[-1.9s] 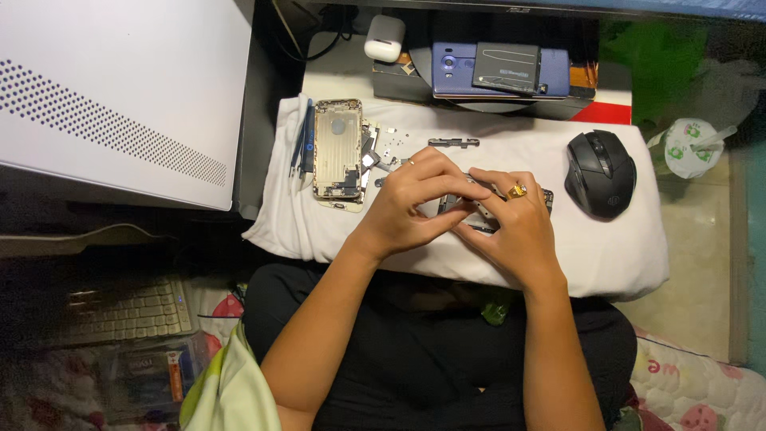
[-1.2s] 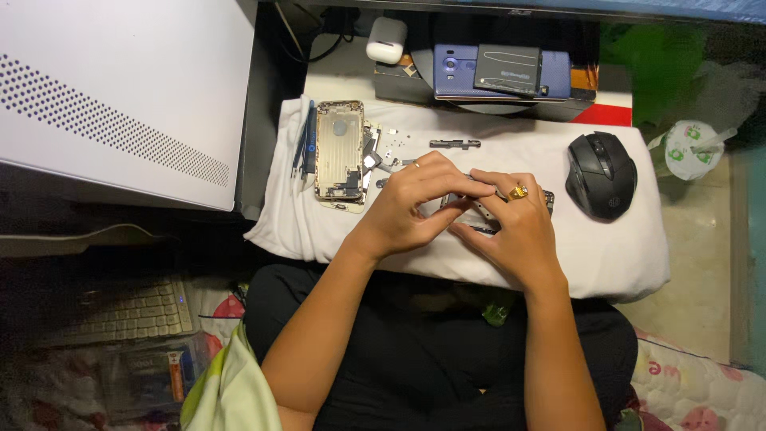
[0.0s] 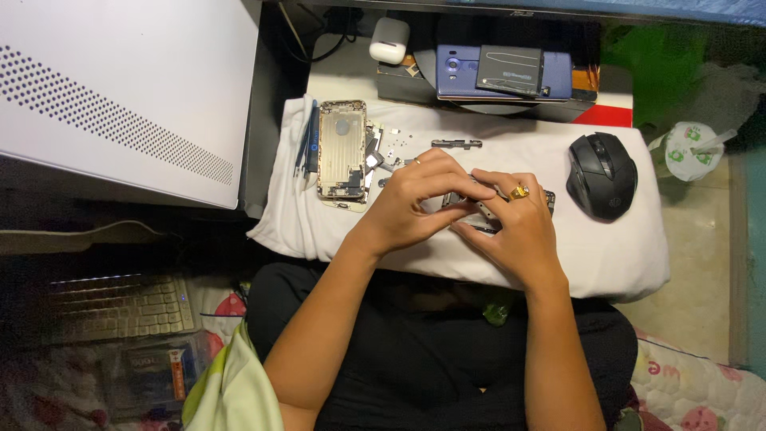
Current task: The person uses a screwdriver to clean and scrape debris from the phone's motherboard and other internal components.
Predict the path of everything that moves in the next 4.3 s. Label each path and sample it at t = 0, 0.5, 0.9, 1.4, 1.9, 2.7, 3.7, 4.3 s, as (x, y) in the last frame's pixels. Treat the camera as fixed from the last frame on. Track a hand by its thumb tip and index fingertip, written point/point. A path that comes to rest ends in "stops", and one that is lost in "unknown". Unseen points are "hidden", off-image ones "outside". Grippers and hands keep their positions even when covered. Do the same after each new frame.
opened black phone with exposed motherboard: (498, 204) (498, 204) (498, 204) (499, 204) (497, 206) (533, 196) (497, 238) (496, 222)
gold precision screwdriver: hidden hidden hidden hidden (422, 173) (395, 134) (397, 132) hidden
left hand: (483, 208)/(493, 196) (481, 208)/(492, 195) (481, 211)/(491, 195) (475, 205)/(490, 192) (430, 151)/(432, 124) (391, 145)/(421, 149) (394, 142)/(422, 147) (427, 160)/(439, 158)
right hand: (456, 222)/(469, 199) (456, 222)/(467, 196) (457, 221)/(468, 195) (456, 222)/(468, 200) (468, 226)/(470, 183) (559, 190)/(614, 152) (488, 273)/(487, 209) (457, 239)/(466, 197)

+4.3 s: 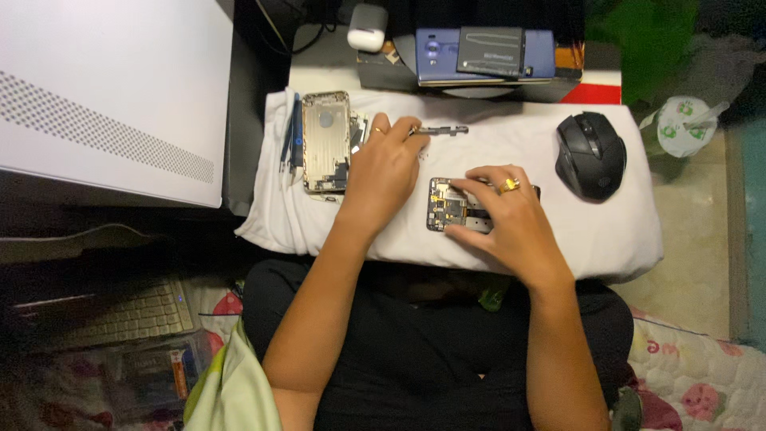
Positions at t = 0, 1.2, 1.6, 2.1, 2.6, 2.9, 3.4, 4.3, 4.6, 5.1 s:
narrow black phone bracket: (442, 131) (516, 176) (484, 198) (472, 213) (469, 214) (462, 215) (435, 197) stops
left hand: (412, 148)/(424, 146) (480, 213)/(498, 174) (477, 254)/(491, 169) (469, 245)/(486, 183) (460, 243)/(480, 189) (456, 245)/(473, 198) (433, 233)/(457, 160) (430, 228)/(453, 156) (430, 229)/(452, 162) (427, 222)/(446, 169)
right hand: (446, 227)/(453, 184) (515, 181)/(483, 186) (484, 205)/(473, 223) (483, 194)/(450, 214) (466, 197)/(470, 223) (464, 204)/(464, 224) (449, 227)/(465, 175) (444, 223)/(440, 190) stops

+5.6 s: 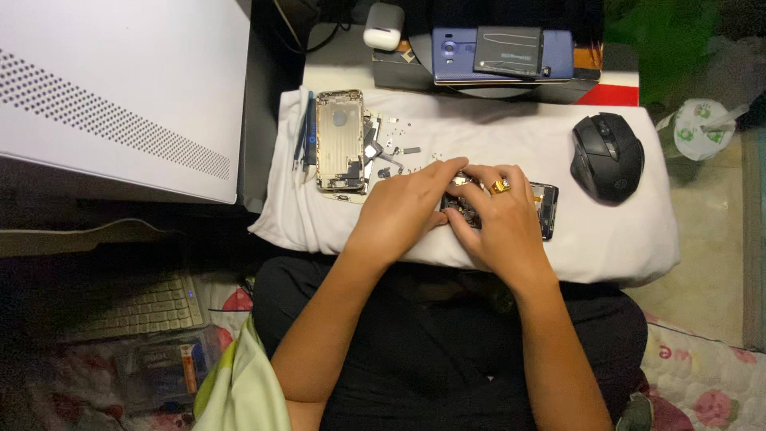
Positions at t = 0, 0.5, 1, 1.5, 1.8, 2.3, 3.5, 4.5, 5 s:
gold precision screwdriver: hidden hidden (431, 161) (388, 153) (380, 148) (390, 124) (443, 150) (449, 157) (450, 157)
left hand: (437, 218)/(464, 163) (438, 220)/(462, 162) (436, 160)/(457, 147) (378, 131)/(414, 152) (366, 125)/(405, 144) (405, 124)/(396, 113) (454, 158)/(453, 143) (460, 164)/(458, 148) (459, 167)/(458, 151)
right hand: (452, 210)/(453, 196) (449, 206)/(455, 191) (450, 205)/(453, 188) (446, 226)/(459, 172) (444, 221)/(459, 172) (443, 221)/(459, 173) (466, 184)/(475, 172) (473, 182)/(479, 185) (474, 182)/(478, 184)

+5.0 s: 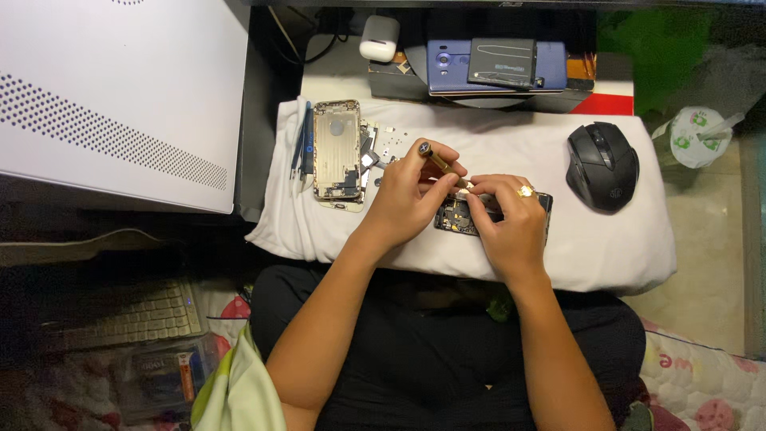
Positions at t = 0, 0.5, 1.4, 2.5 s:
gold precision screwdriver: (444, 166) (420, 149) (436, 157) (446, 172)
left hand: (454, 177)/(453, 160) (434, 160)/(414, 109) (443, 168)/(440, 122) (460, 163)/(476, 139)
right hand: (469, 191)/(473, 193) (451, 208)/(457, 194) (444, 215)/(446, 196) (445, 216)/(447, 198)

